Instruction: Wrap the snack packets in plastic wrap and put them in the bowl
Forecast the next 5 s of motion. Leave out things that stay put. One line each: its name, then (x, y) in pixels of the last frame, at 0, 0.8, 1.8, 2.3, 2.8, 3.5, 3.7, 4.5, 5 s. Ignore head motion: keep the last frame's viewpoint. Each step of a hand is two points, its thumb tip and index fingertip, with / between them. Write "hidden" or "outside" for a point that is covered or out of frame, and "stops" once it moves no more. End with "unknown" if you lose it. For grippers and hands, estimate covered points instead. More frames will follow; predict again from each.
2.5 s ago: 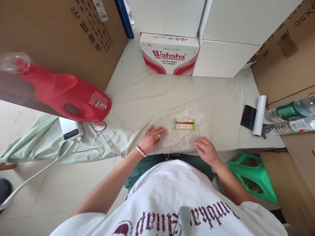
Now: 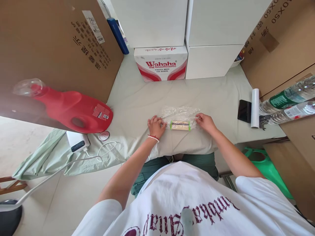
yellow and green snack packet: (180, 125) (176, 124) (180, 125) (173, 124) (174, 119) (180, 130) (186, 122) (209, 90) (209, 90)
clear plastic wrap sheet: (181, 115) (182, 121) (187, 127) (174, 123) (174, 119) (180, 129) hidden hidden hidden
left hand: (165, 123)/(164, 125) (165, 120)/(163, 119) (179, 135)/(182, 126) (173, 138)/(178, 130) (164, 140)/(168, 139) (176, 133)/(174, 132) (160, 137)/(161, 136) (120, 153)/(121, 152) (142, 148)/(145, 147)
right hand: (196, 120)/(195, 117) (179, 128)/(174, 127) (195, 129)/(195, 127) (178, 125)/(173, 120) (177, 123)/(173, 120) (182, 129)/(178, 125) unknown

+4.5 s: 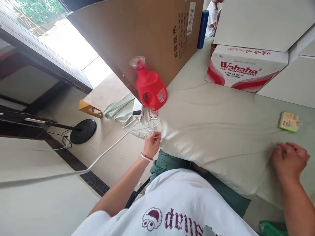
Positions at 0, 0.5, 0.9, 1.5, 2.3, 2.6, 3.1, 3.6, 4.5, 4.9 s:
roll of plastic wrap: outside outside outside (211, 139) (197, 140) (198, 141) (199, 141) (201, 144) (204, 146) (198, 143)
left hand: (161, 136)/(162, 134) (179, 142)/(180, 142) (182, 146)/(182, 146) (210, 145)/(210, 145) (194, 137)/(201, 146) (195, 138)/(202, 147) (198, 135)/(200, 144) (197, 137)/(203, 147) (200, 140)/(203, 148) (195, 134)/(201, 145)
right hand: (280, 148)/(274, 140) outside outside (217, 175)/(211, 168) (191, 166)/(191, 166) (193, 166)/(192, 168) (191, 174)/(196, 160) (192, 174)/(192, 168) (193, 173)/(192, 171) (201, 174)/(197, 175)

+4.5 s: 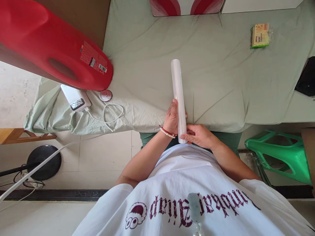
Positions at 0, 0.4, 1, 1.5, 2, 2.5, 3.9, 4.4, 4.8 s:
roll of plastic wrap: (179, 101) (173, 103) (174, 102) (174, 102) (174, 102) (174, 103) (173, 102) (167, 94) (188, 134)
left hand: (173, 97)/(182, 107) (165, 94)/(178, 104) (167, 95)/(177, 106) (167, 95)/(178, 105) (167, 95)/(178, 105) (165, 95)/(177, 105) (175, 100)/(178, 103) (176, 108)/(178, 96) (186, 123)/(198, 130)
right hand: (180, 137)/(179, 135) (189, 133)/(186, 136) (193, 137)/(190, 141) (197, 137)/(193, 139) (194, 137)/(190, 139) (198, 137)/(194, 139) (207, 131)/(204, 135) (195, 133)/(189, 124) (231, 115)/(218, 109)

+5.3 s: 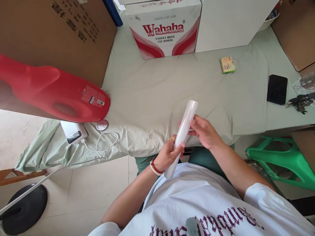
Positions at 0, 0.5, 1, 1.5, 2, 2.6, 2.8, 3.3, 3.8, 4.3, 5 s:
roll of plastic wrap: (181, 138) (182, 142) (179, 146) (182, 146) (179, 147) (179, 149) (178, 149) (179, 149) (178, 150) (176, 150) (180, 144)
left hand: (186, 144)/(182, 147) (185, 146)/(182, 150) (175, 141)/(184, 151) (178, 139)/(187, 151) (173, 141)/(182, 155) (174, 143)/(181, 158) (173, 142)/(180, 157) (174, 145)/(181, 158) (173, 146)/(180, 158) (170, 147)/(178, 159) (181, 148)/(178, 152)
right hand: (189, 119)/(183, 120) (189, 129)/(184, 126) (190, 130)/(184, 125) (188, 119)/(184, 120) (191, 127)/(182, 123) (194, 124)/(186, 123) (195, 126)/(186, 123) (194, 121)/(189, 119) (197, 116)/(187, 119) (199, 120)/(188, 120) (190, 121)/(185, 118)

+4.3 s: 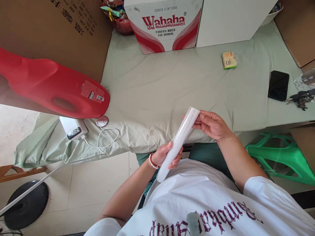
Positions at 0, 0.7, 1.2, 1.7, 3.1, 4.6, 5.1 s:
roll of plastic wrap: (178, 144) (181, 139) (182, 139) (180, 141) (185, 128) (114, 134) (119, 144)
translucent pink bowl: (124, 26) (124, 26) (124, 26) (124, 26) (124, 26) (118, 47) (124, 70)
pile of assorted snack packets: (114, 10) (114, 10) (114, 10) (114, 10) (114, 10) (107, 22) (117, 50)
left hand: (171, 142)/(179, 154) (182, 143)/(179, 147) (182, 148)/(177, 147) (182, 151)/(176, 157) (177, 131)/(185, 146) (123, 155)/(122, 157) unknown
right hand: (202, 115)/(190, 115) (193, 116)/(187, 113) (196, 125)/(189, 122) (188, 117)/(185, 120) (177, 127)/(181, 122) (131, 54)/(122, 42) (134, 75)/(135, 76)

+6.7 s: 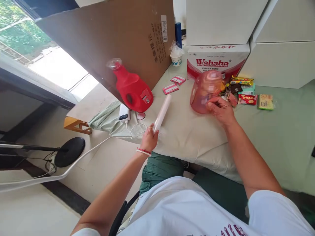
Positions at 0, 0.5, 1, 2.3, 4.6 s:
roll of plastic wrap: (161, 117) (155, 126) (204, 130) outside hidden
translucent pink bowl: (206, 92) (181, 107) stops
paper cup with crumpled plastic: (177, 56) (177, 56) (177, 56) (177, 56) (180, 65)
left hand: (156, 130)/(155, 124) (153, 146)/(151, 141) (203, 156)/(200, 141) (159, 83)/(160, 82) (175, 75)/(175, 75)
right hand: (208, 104)/(209, 103) (194, 122)/(189, 123) (204, 144)/(207, 128) (249, 144)/(253, 137) unknown

